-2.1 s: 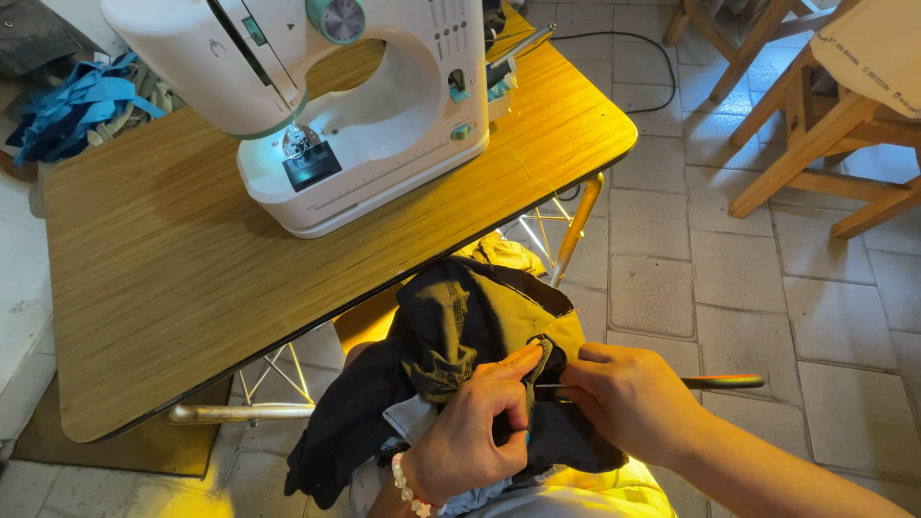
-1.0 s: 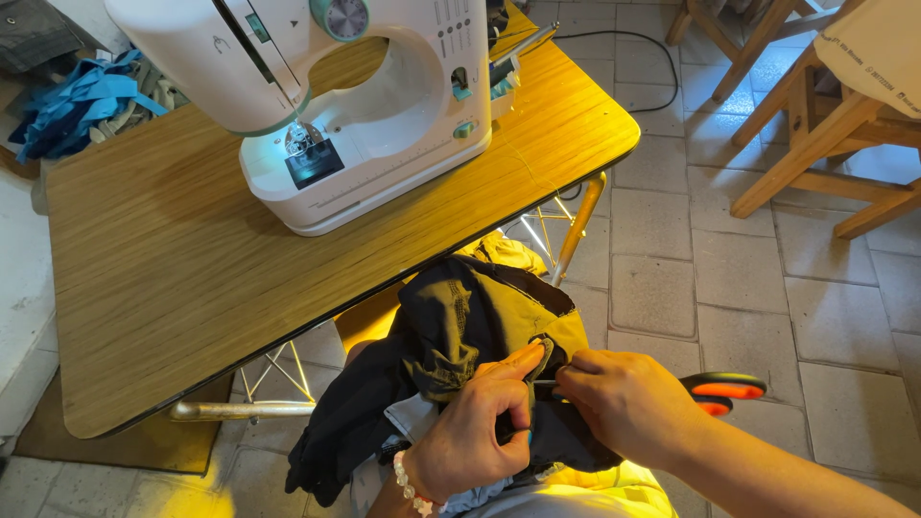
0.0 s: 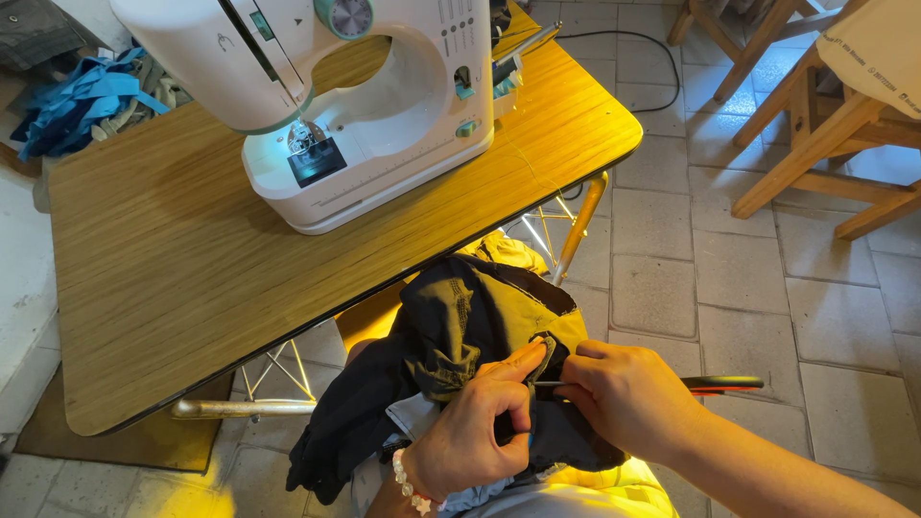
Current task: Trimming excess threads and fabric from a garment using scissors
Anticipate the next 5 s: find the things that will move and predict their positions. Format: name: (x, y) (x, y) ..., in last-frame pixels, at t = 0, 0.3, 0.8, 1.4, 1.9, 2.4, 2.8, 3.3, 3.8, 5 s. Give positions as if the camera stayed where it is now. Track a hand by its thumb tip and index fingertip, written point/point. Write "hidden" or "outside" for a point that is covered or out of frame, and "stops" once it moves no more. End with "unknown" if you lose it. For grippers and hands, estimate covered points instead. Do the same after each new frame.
scissors with red and black handles: (688, 384) (688, 384) (689, 390) (683, 387) (681, 386) (684, 389) (688, 385) (684, 386) (681, 452) hidden
dark garment: (453, 355) (454, 355) (453, 355) (453, 355) (453, 356) (453, 356) (454, 356) (453, 357) (451, 358) (434, 379)
left hand: (519, 432)/(512, 435) (520, 432)/(513, 435) (519, 434)/(511, 438) (517, 434)/(510, 437) (519, 434)/(510, 439) (519, 433)/(511, 437) (518, 435)/(510, 440) (520, 439)/(510, 442) (493, 447)/(491, 453) (433, 410)/(431, 414)
right hand: (565, 389)/(580, 391) (564, 389)/(578, 391) (566, 393)/(577, 401) (568, 397)/(561, 391) (567, 391)/(563, 389) (568, 397)/(555, 383) (566, 393)/(575, 396) (554, 393)/(575, 394) (583, 353)/(582, 342) (550, 344)/(542, 339)

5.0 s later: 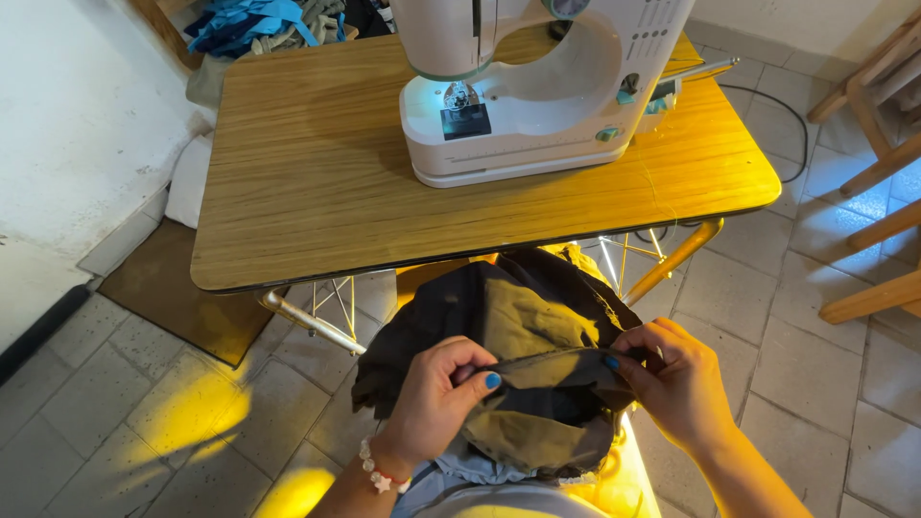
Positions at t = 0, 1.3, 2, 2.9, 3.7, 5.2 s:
scissors with red and black handles: hidden hidden hidden (677, 366) (680, 365) (666, 410)
left hand: (500, 378)/(497, 380) (536, 398)/(535, 409) (549, 394)/(543, 394) (533, 412)/(532, 415) (535, 412)/(543, 422) (529, 403)/(557, 389)
right hand: (620, 362)/(615, 354) (592, 393)/(575, 393) (560, 392)/(562, 391) (584, 415)/(589, 420) (585, 416)/(584, 420) (636, 394)/(660, 405)

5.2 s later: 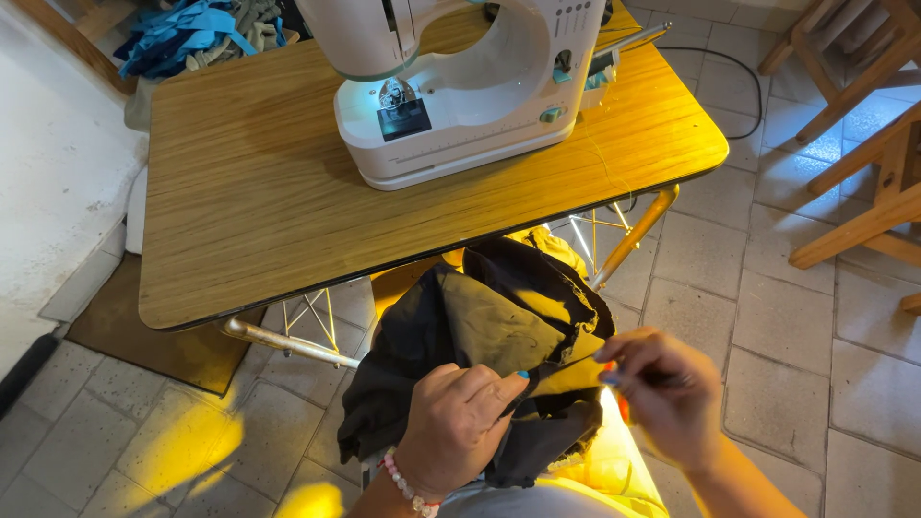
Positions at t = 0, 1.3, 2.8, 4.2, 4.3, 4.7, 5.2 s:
scissors with red and black handles: (616, 391) (621, 118) stops
dark garment: (482, 353) (499, 326) (484, 335) hidden (417, 395) (468, 352) (466, 346)
left hand: (501, 395)/(525, 379) (513, 398)/(499, 391) (503, 346)/(516, 358) unknown
right hand: (604, 371)/(628, 379) (594, 252)/(633, 218) (537, 337)/(540, 344) (462, 358)/(461, 362) (547, 334)/(542, 384) (521, 376)/(515, 370) (589, 331)/(579, 329)

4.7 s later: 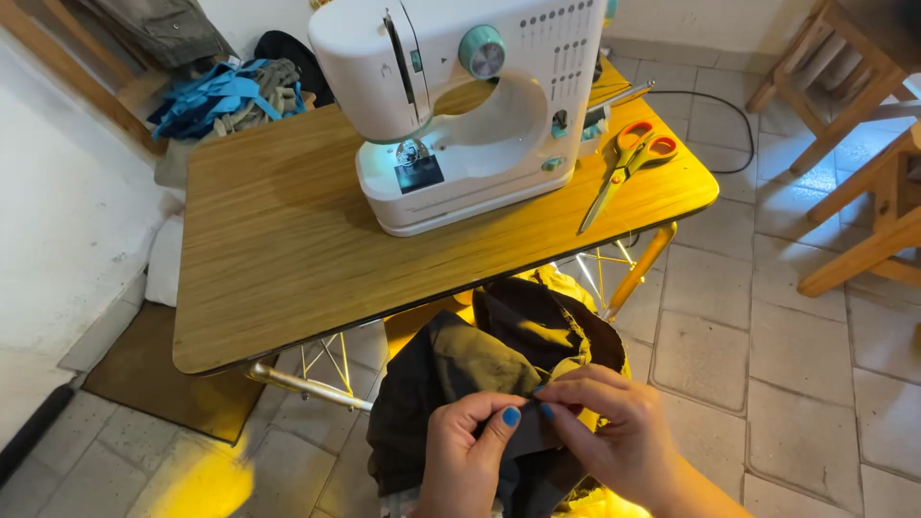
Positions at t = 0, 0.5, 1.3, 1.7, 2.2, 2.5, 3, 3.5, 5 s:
left hand: (516, 407)/(529, 406) (511, 399)/(523, 402) (535, 414)/(528, 403) (534, 408)/(538, 400) (523, 401)/(543, 396) (529, 403)/(546, 395) (536, 407)/(548, 390) (508, 403)/(530, 399) (531, 394)/(544, 388)
right hand: (546, 403)/(540, 398) (607, 358)/(597, 357) (595, 365)/(629, 395) (545, 406)/(546, 399) (577, 392)/(604, 406) (552, 399)/(551, 394) (574, 392)/(566, 381) (563, 367)/(529, 346) (560, 385)/(557, 387)

